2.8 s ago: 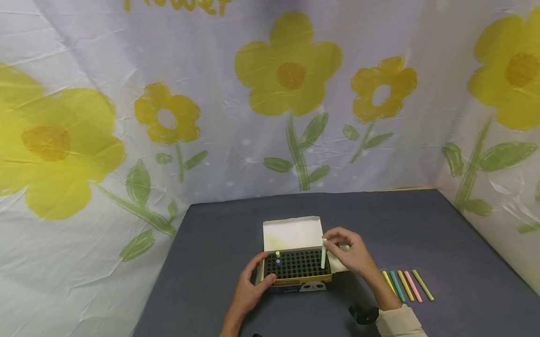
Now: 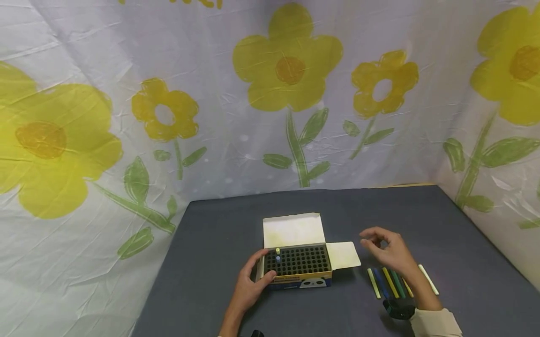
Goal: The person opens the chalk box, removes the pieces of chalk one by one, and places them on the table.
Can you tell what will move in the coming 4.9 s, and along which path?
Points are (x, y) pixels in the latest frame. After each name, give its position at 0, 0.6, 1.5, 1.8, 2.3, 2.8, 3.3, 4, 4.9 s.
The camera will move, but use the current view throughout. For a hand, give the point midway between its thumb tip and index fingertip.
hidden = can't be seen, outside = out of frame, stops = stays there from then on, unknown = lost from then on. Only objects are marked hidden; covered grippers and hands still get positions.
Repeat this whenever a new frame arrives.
blue chalk stick: (278, 259) (278, 259) (278, 259) (278, 259) (278, 257) (277, 254) (285, 248) (313, 248) (384, 252)
right hand: (355, 239) (321, 242) (280, 255) (274, 257) (272, 257) (270, 252) (281, 237) (310, 234) (376, 237)

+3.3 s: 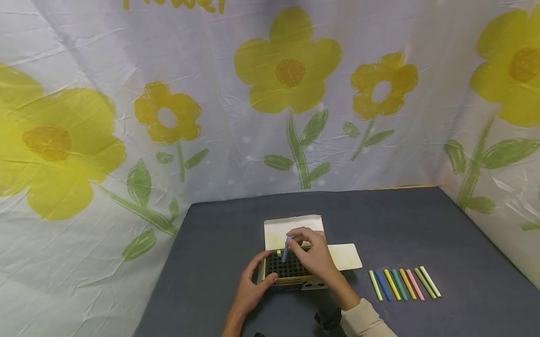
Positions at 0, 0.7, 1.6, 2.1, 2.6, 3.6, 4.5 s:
blue chalk stick: (286, 249) (314, 249) (385, 253) (423, 264) (433, 277) hidden (431, 279)
right hand: (282, 238) (311, 235) (377, 238) (409, 252) (416, 262) (372, 238) (301, 239)

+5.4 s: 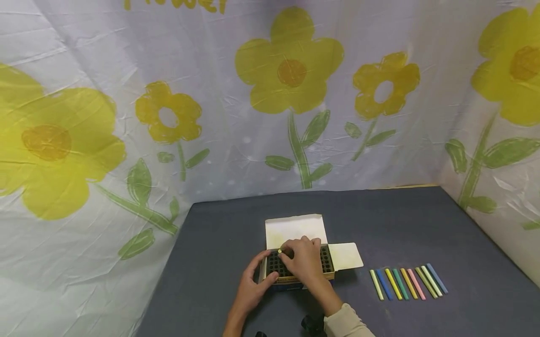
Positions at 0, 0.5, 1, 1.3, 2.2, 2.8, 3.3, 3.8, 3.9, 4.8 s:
yellow chalk stick: (279, 252) (279, 252) (279, 250) (279, 248) (295, 245) (324, 247) (372, 246) (427, 261) (437, 267) (447, 279)
right hand: (275, 251) (274, 252) (273, 248) (273, 245) (289, 232) (318, 233) (364, 232) (413, 243) (420, 248) (428, 261)

